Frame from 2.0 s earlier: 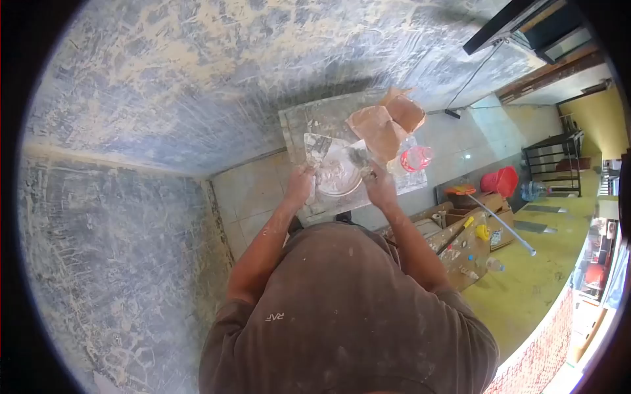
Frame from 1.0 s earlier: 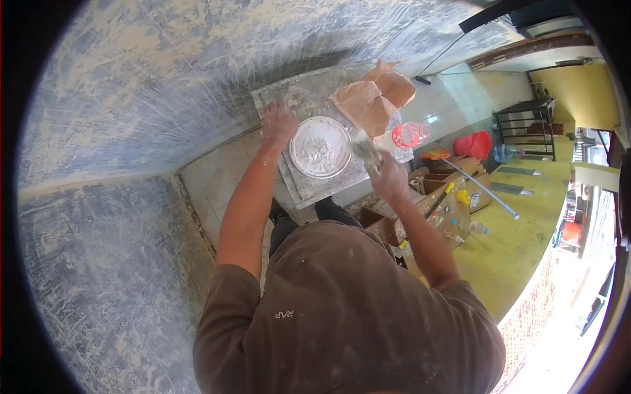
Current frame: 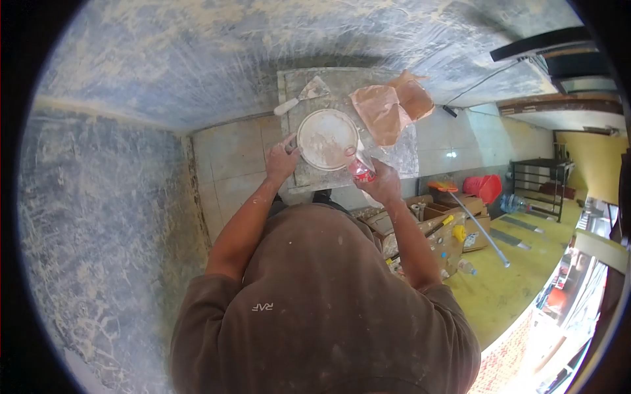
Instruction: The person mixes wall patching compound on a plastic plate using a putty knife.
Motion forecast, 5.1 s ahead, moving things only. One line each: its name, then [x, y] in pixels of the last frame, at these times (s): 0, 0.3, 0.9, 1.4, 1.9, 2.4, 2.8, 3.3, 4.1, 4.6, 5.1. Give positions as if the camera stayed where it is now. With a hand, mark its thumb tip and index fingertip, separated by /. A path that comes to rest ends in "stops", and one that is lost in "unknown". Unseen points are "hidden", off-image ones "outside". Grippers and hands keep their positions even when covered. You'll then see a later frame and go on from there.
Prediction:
narrow plaster-smeared putty knife: [368, 165] [357, 169] [354, 166] [354, 166] [354, 164] [354, 165] [370, 162] [372, 172] [374, 188] [358, 144] [332, 152]
clear plastic water bottle with red label: [361, 168] [351, 174] [350, 172] [351, 172] [350, 171] [350, 171] [363, 168] [426, 141] stops
left hand: [299, 150]/[294, 135] [299, 151]/[293, 134] [300, 151]/[294, 134] [299, 151]/[293, 134] [299, 151]/[293, 134] [300, 151]/[295, 134] [301, 151]/[294, 135] [297, 148]/[292, 134] [293, 145]/[293, 129] [288, 135]/[295, 118] [289, 141]/[292, 125]
right hand: [359, 179]/[367, 160] [353, 185]/[359, 169] [354, 185]/[360, 169] [355, 185]/[361, 170] [355, 185]/[362, 169] [356, 185]/[362, 169] [357, 181]/[368, 164] [412, 139]/[436, 136] [371, 194]/[382, 177] [365, 143]/[350, 138] [336, 157]/[331, 144]

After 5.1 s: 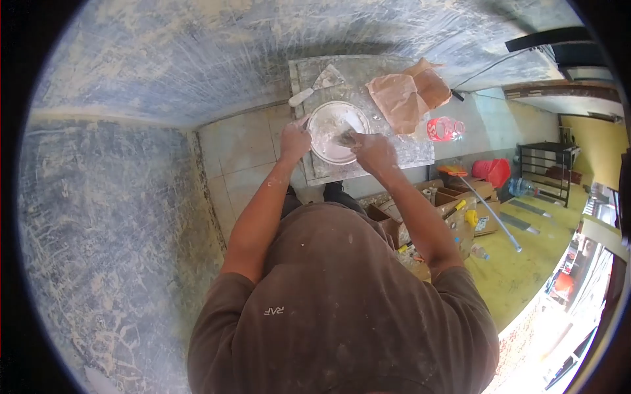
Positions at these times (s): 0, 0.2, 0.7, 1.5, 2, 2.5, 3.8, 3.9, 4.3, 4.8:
narrow plaster-smeared putty knife: [352, 142] [358, 151] [347, 157] [338, 148] [351, 156] [359, 156] [349, 135] [359, 137] [348, 156] [348, 162]
left hand: [306, 132]/[308, 116] [307, 134]/[306, 118] [308, 135]/[305, 121] [312, 146]/[306, 127] [316, 149]/[310, 127] [315, 147]/[309, 127] [307, 132]/[313, 116] [306, 131]/[311, 116] [310, 135]/[311, 123] [313, 138]/[314, 126]
right hand: [356, 148]/[351, 135] [358, 156]/[352, 146] [343, 165]/[343, 149] [336, 155]/[334, 147] [350, 160]/[350, 149] [363, 160]/[360, 149] [356, 138]/[342, 127] [362, 144]/[348, 131] [350, 163]/[347, 153] [348, 165]/[345, 153]

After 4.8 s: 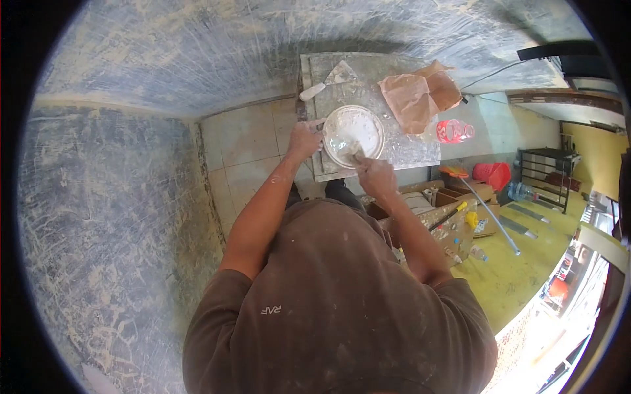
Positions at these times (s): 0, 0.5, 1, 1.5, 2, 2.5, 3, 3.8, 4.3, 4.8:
narrow plaster-smeared putty knife: [359, 159] [353, 152] [354, 142] [355, 137] [352, 140] [358, 143] [339, 149] [337, 148] [337, 151] [349, 152]
clear plastic water bottle with red label: [453, 132] [453, 132] [453, 132] [453, 132] [453, 132] [453, 132] [453, 132] [375, 150] [393, 145] [447, 130]
left hand: [323, 133]/[324, 122] [326, 139]/[325, 128] [325, 142]/[321, 131] [324, 138]/[320, 126] [325, 138]/[323, 124] [325, 134]/[323, 122] [342, 160]/[342, 156] [338, 159]/[337, 150] [337, 157]/[338, 152] [345, 157]/[348, 158]
right hand: [358, 162]/[356, 150] [352, 162]/[352, 151] [351, 149]/[353, 138] [354, 142]/[356, 133] [351, 147]/[351, 136] [355, 146]/[356, 138] [423, 151]/[453, 156] [380, 165]/[380, 136] [384, 156]/[391, 127] [429, 123]/[457, 122]

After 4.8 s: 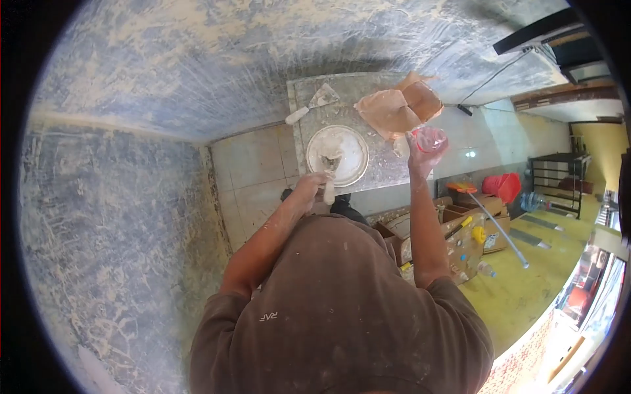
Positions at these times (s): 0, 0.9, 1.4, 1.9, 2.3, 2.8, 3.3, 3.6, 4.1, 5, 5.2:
narrow plaster-smeared putty knife: [331, 171] [345, 169] [341, 162] [353, 171] [357, 160] [354, 152] [357, 159] [353, 152] [356, 150] [332, 180] [335, 175]
left hand: [327, 176]/[331, 177] [313, 170]/[305, 149] [311, 170]/[304, 150] [311, 169]/[306, 146] [306, 162]/[308, 139] [304, 156]/[309, 140] [298, 144]/[308, 134] [304, 141]/[316, 132] [301, 136]/[314, 131] [299, 162]/[300, 157] [302, 163]/[303, 160]
right hand: [409, 136]/[440, 132] [351, 179]/[350, 172] [342, 170]/[343, 162] [357, 182]/[357, 175] [368, 168]/[364, 164] [366, 160]/[363, 156] [368, 169]/[366, 164] [365, 160]/[363, 155] [368, 155]/[364, 150] [336, 190]/[336, 186] [337, 183]/[338, 179]

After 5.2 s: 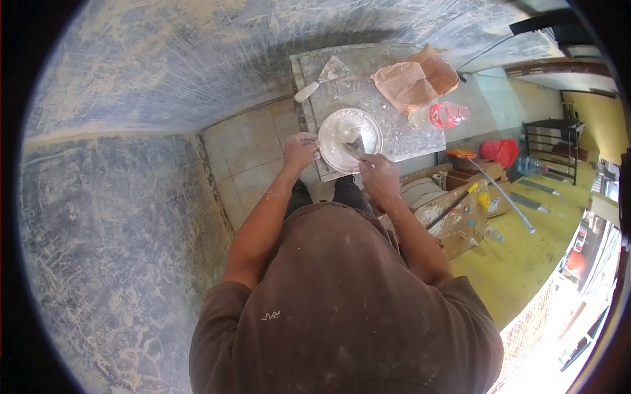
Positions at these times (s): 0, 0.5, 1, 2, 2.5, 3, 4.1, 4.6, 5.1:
wide putty knife with white handle: [322, 79] [322, 79] [322, 79] [322, 79] [322, 79] [322, 79] [335, 151] [342, 156] [342, 147]
narrow plaster-smeared putty knife: [358, 153] [355, 147] [351, 154] [355, 150] [356, 145] [353, 147] [363, 146] [362, 142] [372, 152]
left hand: [318, 142]/[317, 139] [318, 141]/[317, 142] [319, 141]/[318, 143] [320, 142]/[319, 143] [319, 141]/[317, 140] [323, 141]/[320, 142] [336, 160]/[340, 160] [338, 171]/[342, 163] [338, 160]/[340, 157]
right hand: [361, 162]/[361, 157] [356, 155]/[356, 150] [356, 161]/[355, 159] [356, 161]/[357, 157] [356, 154]/[359, 150] [353, 157]/[354, 154] [359, 161]/[363, 136] [364, 151]/[359, 143] [376, 170]/[373, 153]

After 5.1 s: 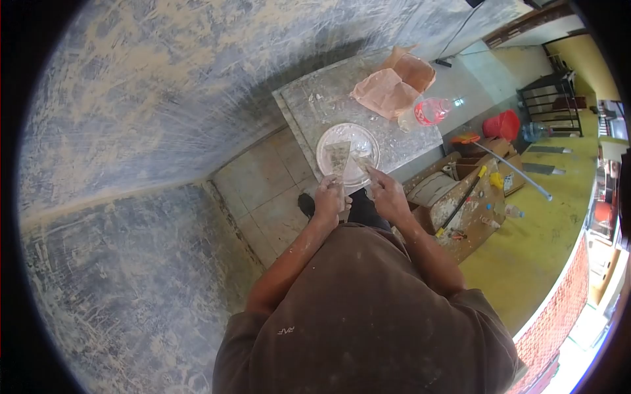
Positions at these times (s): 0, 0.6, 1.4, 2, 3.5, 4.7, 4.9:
wide putty knife with white handle: [338, 169] [349, 181] [350, 175] [344, 171] [304, 154] [305, 134] [303, 135]
narrow plaster-smeared putty knife: [367, 167] [354, 152] [362, 169] [376, 175] [364, 153] [359, 141] [354, 138]
left hand: [338, 182]/[340, 178] [346, 192]/[342, 183] [349, 185]/[355, 189] [347, 180]/[350, 182] [318, 165]/[304, 163] [311, 155]/[308, 146] [311, 154]/[310, 147]
right hand: [374, 184]/[368, 167] [366, 158]/[356, 154] [364, 185]/[369, 172] [384, 187]/[384, 195] [370, 159]/[367, 151] [368, 138]/[357, 140] [365, 133]/[353, 135]

